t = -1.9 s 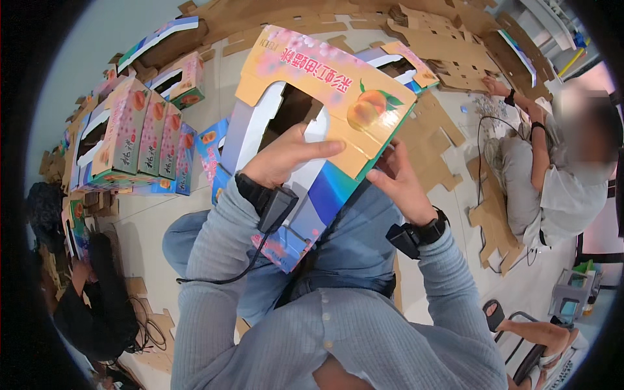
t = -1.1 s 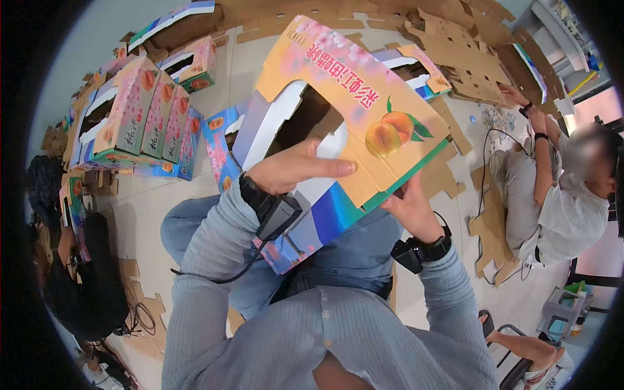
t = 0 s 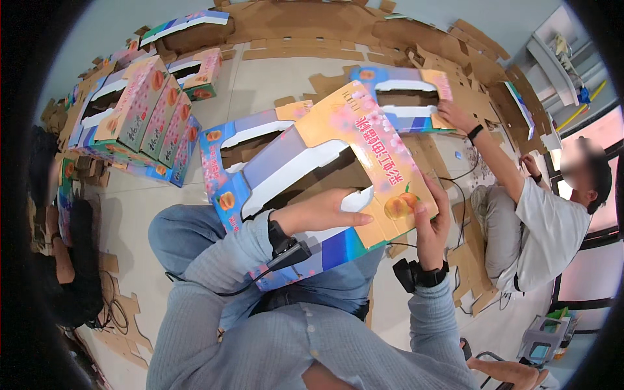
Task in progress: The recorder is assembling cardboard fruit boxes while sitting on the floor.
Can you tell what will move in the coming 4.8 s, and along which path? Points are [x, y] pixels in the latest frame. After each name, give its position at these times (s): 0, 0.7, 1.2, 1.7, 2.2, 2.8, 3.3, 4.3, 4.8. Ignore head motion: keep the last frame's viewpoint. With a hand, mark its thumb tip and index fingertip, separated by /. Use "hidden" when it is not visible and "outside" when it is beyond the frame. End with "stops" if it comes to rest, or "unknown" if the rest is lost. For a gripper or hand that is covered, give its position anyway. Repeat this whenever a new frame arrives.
colorful peach-print cardboard box: [317, 185] [298, 202] [340, 156] [398, 105] [398, 120] [386, 117] stops
colorful peach-print cardboard box: [117, 105] [117, 105] [117, 105] [117, 105] [117, 105] [117, 105] [109, 107] [241, 135] [252, 135]
left hand: [372, 221]/[371, 207] [218, 219]/[229, 210] [221, 168]/[246, 161] [332, 127]/[319, 115] [297, 198]/[285, 167] [289, 179]/[273, 154] [138, 127]/[119, 100] [306, 150]/[300, 131] [278, 150]/[269, 126]
right hand: [419, 202]/[425, 178] [440, 198]/[433, 178] [452, 186]/[436, 165] [428, 140]/[409, 136] [406, 148]/[405, 150] [402, 147]/[402, 144] [395, 120]/[384, 109] [318, 129]/[320, 123] [314, 112]/[314, 106]

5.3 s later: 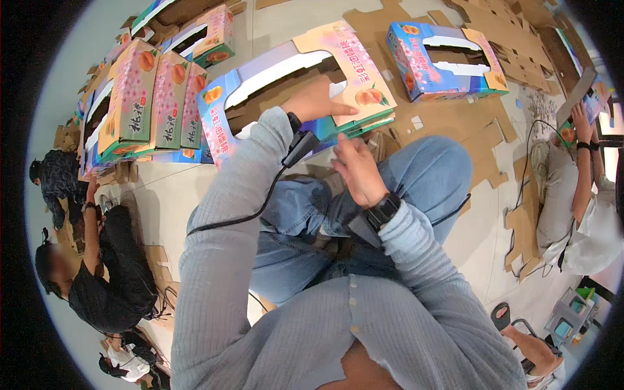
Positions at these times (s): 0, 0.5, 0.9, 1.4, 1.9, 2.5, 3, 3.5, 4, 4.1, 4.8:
colorful peach-print cardboard box: [291, 97] [291, 97] [294, 97] [295, 94] [289, 96] [304, 93] [306, 91] [308, 89] [302, 89] [303, 88] [314, 97]
left hand: [355, 112]/[333, 91] [341, 107]/[335, 106] [341, 111]/[336, 116] [343, 110]/[341, 117] [346, 108]/[340, 112] [275, 149]/[262, 114] [300, 147]/[284, 113] [300, 152]/[288, 123] [310, 158]/[291, 110] [307, 158]/[290, 113] [288, 161]/[290, 118]
right hand: [338, 138]/[335, 139] [342, 131]/[349, 124] [341, 133]/[353, 132] [338, 136]/[350, 131] [340, 132]/[346, 127] [358, 108]/[366, 108] [307, 159]/[332, 141] [305, 160]/[335, 137] [326, 167]/[331, 151] [337, 147]/[339, 125] [376, 143]/[363, 99]

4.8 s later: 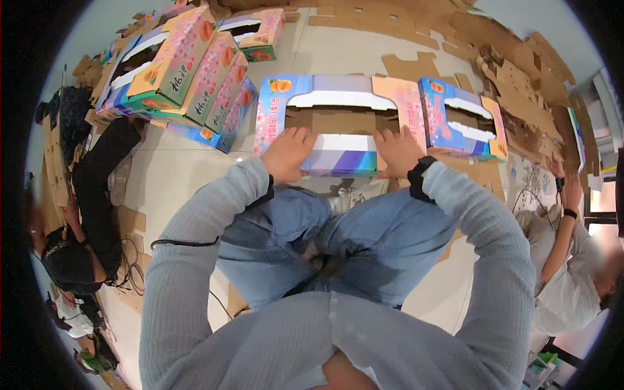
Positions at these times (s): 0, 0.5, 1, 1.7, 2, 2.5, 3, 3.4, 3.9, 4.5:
colorful peach-print cardboard box: [341, 123] [339, 123] [340, 123] [357, 100] [355, 110] [351, 107] [334, 115] [338, 109] [349, 97] [345, 101]
left hand: [301, 172]/[316, 134] [305, 171]/[312, 125] [305, 172]/[314, 129] [340, 197]/[320, 170] [326, 176]/[308, 160] [323, 159]/[315, 150] [264, 107]/[242, 97] [342, 167]/[337, 124] [327, 150]/[346, 112] [326, 172]/[327, 147]
right hand: [382, 178]/[382, 137] [384, 171]/[375, 130] [386, 174]/[378, 134] [367, 123]/[386, 118] [314, 136]/[321, 130] [396, 123]/[399, 122] [322, 183]/[322, 169] [402, 132]/[397, 121] [415, 144]/[403, 134] [402, 136]/[405, 135]

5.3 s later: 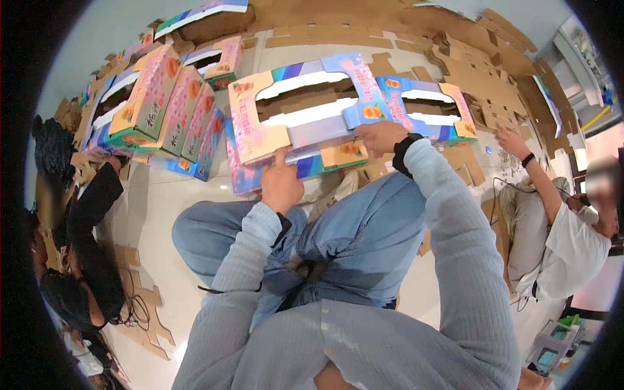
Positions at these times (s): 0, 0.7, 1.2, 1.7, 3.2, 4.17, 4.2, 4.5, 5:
colorful peach-print cardboard box: [307, 107] [299, 123] [292, 120] [299, 121] [293, 125] [296, 125] stops
left hand: [294, 180]/[293, 175] [276, 167]/[270, 162] [337, 145]/[323, 119] [331, 145]/[329, 131] [332, 142]/[330, 146] [298, 166]/[295, 140] [298, 165]/[297, 143] [299, 164]/[299, 162] [294, 169]/[298, 172]
right hand: [368, 142]/[356, 135] [308, 150]/[311, 142] [329, 149]/[335, 160] [327, 154]/[328, 157] [336, 153]/[337, 154] [306, 167]/[299, 175] [306, 167]/[299, 175] [306, 169]/[312, 172] [304, 171]/[312, 171]

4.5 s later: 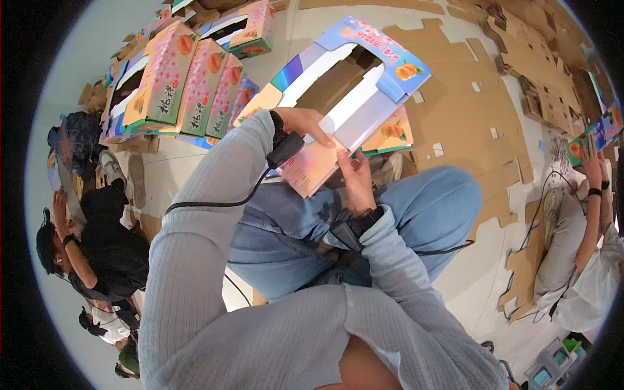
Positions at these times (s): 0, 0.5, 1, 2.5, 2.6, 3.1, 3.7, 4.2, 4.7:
colorful peach-print cardboard box: [333, 102] [336, 101] [330, 98] [471, 78] stops
colorful peach-print cardboard box: [146, 85] [146, 85] [146, 85] [146, 85] [146, 85] [146, 87] [248, 83] [319, 96] [324, 95]
left hand: [334, 148]/[335, 143] [329, 151]/[335, 152] [318, 132]/[310, 98] [321, 149]/[306, 111] [257, 104]/[238, 80] [157, 134]/[146, 83] [323, 113]/[312, 62] [403, 109]/[374, 73] [386, 101]/[367, 85]
right hand: [342, 152]/[350, 152] [340, 154]/[350, 151] [336, 144]/[343, 141] [478, 109]/[472, 121] [485, 111]/[478, 116] [420, 108]/[406, 85] [349, 125]/[351, 119] [397, 121]/[401, 115] [395, 108]/[388, 110]

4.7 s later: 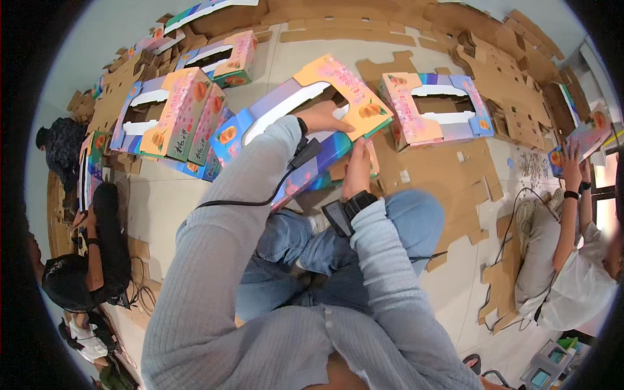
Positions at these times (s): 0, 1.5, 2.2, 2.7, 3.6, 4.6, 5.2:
colorful peach-print cardboard box: [297, 127] [305, 132] [295, 131] [287, 131] [286, 134] [286, 132] [294, 141]
left hand: [353, 132]/[337, 118] [355, 137]/[349, 142] [299, 164]/[280, 151] [316, 152]/[308, 160] [315, 161]/[319, 154] [250, 167]/[238, 167] [338, 225]/[314, 199]
right hand: [362, 139]/[356, 140] [363, 147]/[360, 147] [336, 149]/[342, 147] [331, 156]/[324, 154] [331, 160]/[330, 157] [326, 144]/[339, 145] [346, 95]/[348, 90]

